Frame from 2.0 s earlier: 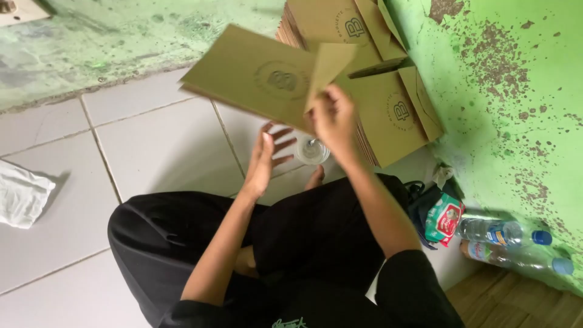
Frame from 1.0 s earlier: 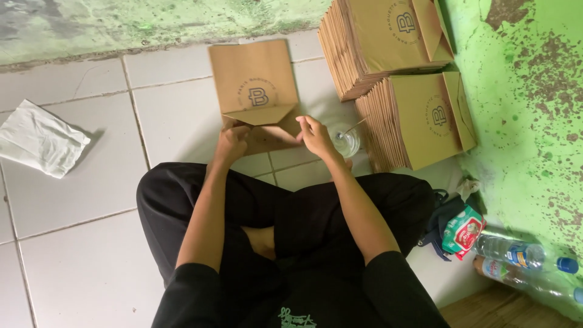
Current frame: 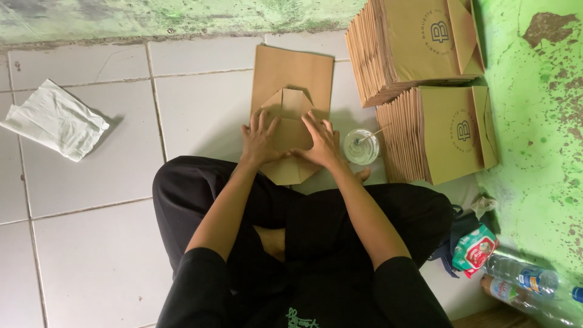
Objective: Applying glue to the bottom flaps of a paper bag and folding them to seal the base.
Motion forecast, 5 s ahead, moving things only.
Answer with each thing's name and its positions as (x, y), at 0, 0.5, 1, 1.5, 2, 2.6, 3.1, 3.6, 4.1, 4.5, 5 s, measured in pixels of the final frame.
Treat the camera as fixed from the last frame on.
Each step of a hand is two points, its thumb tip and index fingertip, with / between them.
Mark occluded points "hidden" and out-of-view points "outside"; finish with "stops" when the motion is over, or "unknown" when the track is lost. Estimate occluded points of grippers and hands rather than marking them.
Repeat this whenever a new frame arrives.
brown paper bag: (291, 111) (290, 108) (283, 101) (274, 101) stops
clear plastic glue cup: (361, 147) (361, 147) (361, 147) (361, 147) (361, 147) (364, 145) (340, 148) (314, 147) (313, 150) (308, 156) (310, 162)
thin glue applicator stick: (372, 135) (372, 135) (372, 135) (372, 135) (372, 135) (380, 129) (360, 131) (337, 145) (334, 139) (319, 141) (304, 145)
left hand: (287, 157)/(278, 119) (282, 149)/(273, 116) (246, 132)/(248, 109) (238, 123)/(231, 99) (337, 164)/(342, 137) (369, 168)/(349, 124) (346, 178)/(326, 129) (302, 161)/(301, 125) (290, 130)/(316, 135) (290, 131)/(320, 149) (294, 144)/(325, 163)
right hand: (290, 152)/(302, 115) (301, 143)/(296, 117) (322, 128)/(314, 110) (331, 116)/(329, 104) (380, 138)/(394, 139) (393, 127)/(394, 127) (360, 127)/(361, 121) (343, 140)/(337, 136) (335, 139)/(341, 139) (320, 147)/(323, 149) (308, 152)/(309, 154)

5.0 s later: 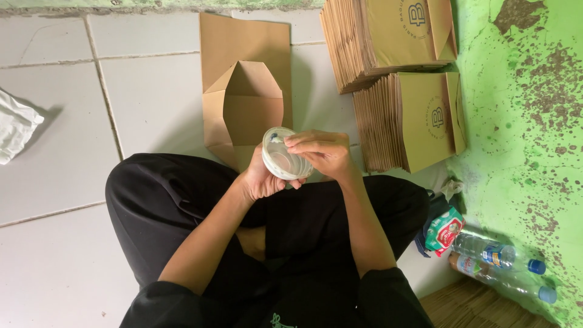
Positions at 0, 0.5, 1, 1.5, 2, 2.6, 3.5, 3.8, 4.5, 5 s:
thin glue applicator stick: (285, 140) (290, 139) (297, 144) (300, 143) (301, 150) (312, 140) (294, 138) (301, 147) (311, 138) (297, 153)
left hand: (270, 135)/(302, 155) (269, 129)/(299, 149) (279, 126)/(298, 146) (282, 138)/(298, 137) (282, 167)/(294, 121) (293, 180)/(280, 126) (277, 134)/(290, 131) (288, 176)/(293, 126) (291, 187)/(291, 134) (297, 169)/(285, 136)
right hand: (289, 148)/(290, 150) (293, 145)/(289, 150) (297, 140)/(297, 144) (301, 140)/(302, 141) (302, 145)/(304, 143) (301, 151)/(308, 137) (302, 139)/(294, 138) (302, 143)/(302, 137) (317, 137)/(314, 137) (302, 146)/(305, 144)

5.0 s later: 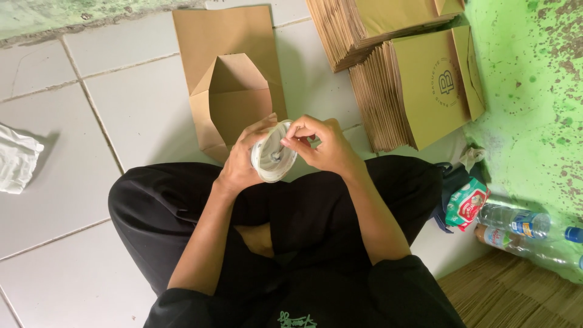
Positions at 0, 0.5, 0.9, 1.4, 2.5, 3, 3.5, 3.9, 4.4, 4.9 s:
brown paper bag: (230, 85) (230, 85) (230, 85) (230, 85) (230, 85) (232, 89) (228, 83) (225, 78) stops
clear plastic glue cup: (273, 152) (274, 143) (270, 141) (270, 129) (307, 137) stops
thin glue applicator stick: (282, 148) (292, 130) (280, 143) (273, 127) (335, 92) (252, 100) (209, 105) (198, 103) (197, 124) (200, 96)
left hand: (288, 163)/(267, 132) (291, 156)/(260, 125) (288, 151)/(255, 126) (298, 142)/(250, 112) (298, 181)/(298, 130) (264, 147)/(248, 140) (270, 144)/(245, 134) stops
right hand: (285, 140)/(288, 137) (294, 123)/(303, 120) (282, 139)/(289, 140) (279, 126)/(289, 125) (349, 85)/(356, 78) (256, 92)/(259, 84) (206, 102)/(205, 99) (200, 101)/(199, 103) (200, 123)/(199, 124) (202, 98)/(198, 101)

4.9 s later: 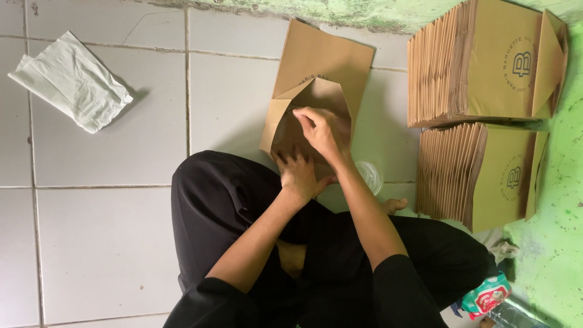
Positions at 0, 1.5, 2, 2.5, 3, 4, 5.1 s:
brown paper bag: (318, 100) (318, 113) stops
clear plastic glue cup: (368, 179) (368, 179) (362, 189) (373, 189) (370, 191) (362, 200) (366, 194)
thin glue applicator stick: (295, 113) (393, 133) (378, 169) (397, 175) (405, 190) (389, 204) (391, 201)
left hand: (335, 179)/(308, 157) (350, 194)/(329, 162) (353, 215)/(353, 180) (376, 221)/(374, 170) (373, 225)/(373, 167) (364, 225)/(370, 186) (374, 215)/(375, 173)
right hand: (296, 115)/(292, 117) (404, 124)/(410, 117) (392, 160)/(391, 161) (412, 168)/(414, 166) (410, 193)/(412, 190) (395, 203)/(395, 203) (395, 201)/(396, 200)

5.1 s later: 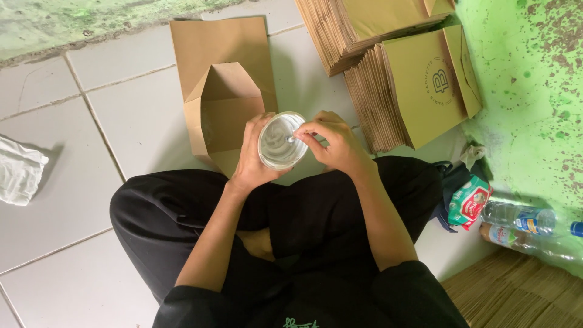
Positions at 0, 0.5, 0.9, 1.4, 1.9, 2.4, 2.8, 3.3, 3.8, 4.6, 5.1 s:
clear plastic glue cup: (281, 141) (275, 136) (278, 132) (301, 138) (304, 145) stops
thin glue applicator stick: (296, 136) (278, 140) (274, 137) (315, 111) (303, 108) (233, 119) (223, 118) (222, 116) (216, 134) (228, 125) (235, 119)
left hand: (297, 158)/(272, 118) (297, 149)/(259, 116) (300, 148)/(255, 116) (313, 159)/(284, 122) (290, 177)/(289, 130) (275, 174)/(253, 154) (278, 178)/(254, 153) (277, 176)/(254, 154) (276, 177)/(253, 155) (275, 172)/(255, 155) (269, 163)/(255, 158)
right hand: (300, 134)/(299, 133) (279, 138)/(283, 137) (278, 134)/(286, 131) (322, 105)/(328, 103) (313, 100)/(319, 97) (234, 116)/(230, 114) (225, 119)/(223, 120) (227, 116)/(226, 119) (221, 133)/(222, 133) (230, 121)/(234, 126) (237, 117)/(234, 116)

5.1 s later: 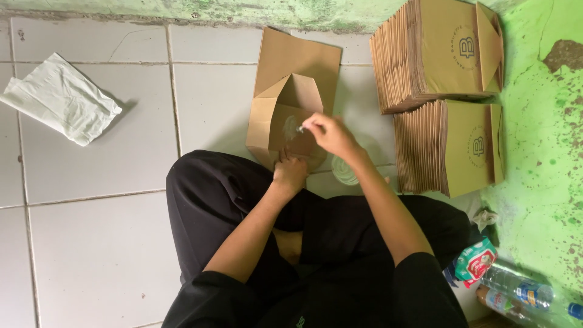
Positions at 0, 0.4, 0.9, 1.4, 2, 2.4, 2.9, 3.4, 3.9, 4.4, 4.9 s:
clear plastic glue cup: (345, 169) (345, 169) (347, 167) (346, 156) (336, 169) (333, 175) (331, 175) (336, 173) (338, 174) (341, 174) (344, 180)
thin glue applicator stick: (305, 127) (382, 130) (362, 149) (372, 152) (374, 155) (361, 164) (350, 167) (350, 163) (354, 164) (357, 164) (363, 168)
left hand: (308, 175)/(296, 166) (336, 181)/(332, 150) (341, 189)/(330, 160) (353, 182)/(332, 133) (324, 143)/(345, 155) (325, 146)/(346, 177) (323, 150)/(345, 177) (325, 146)/(348, 175) (335, 145)/(351, 171) (340, 143)/(352, 168) (344, 152)/(352, 168)
right hand: (308, 125)/(305, 124) (384, 127)/(390, 118) (367, 142)/(366, 138) (386, 145)/(384, 142) (378, 152)/(381, 146) (368, 167)/(365, 166) (357, 172)/(354, 174) (355, 166)/(351, 169) (360, 166)/(355, 165) (361, 165)/(358, 163) (365, 165)/(365, 165)

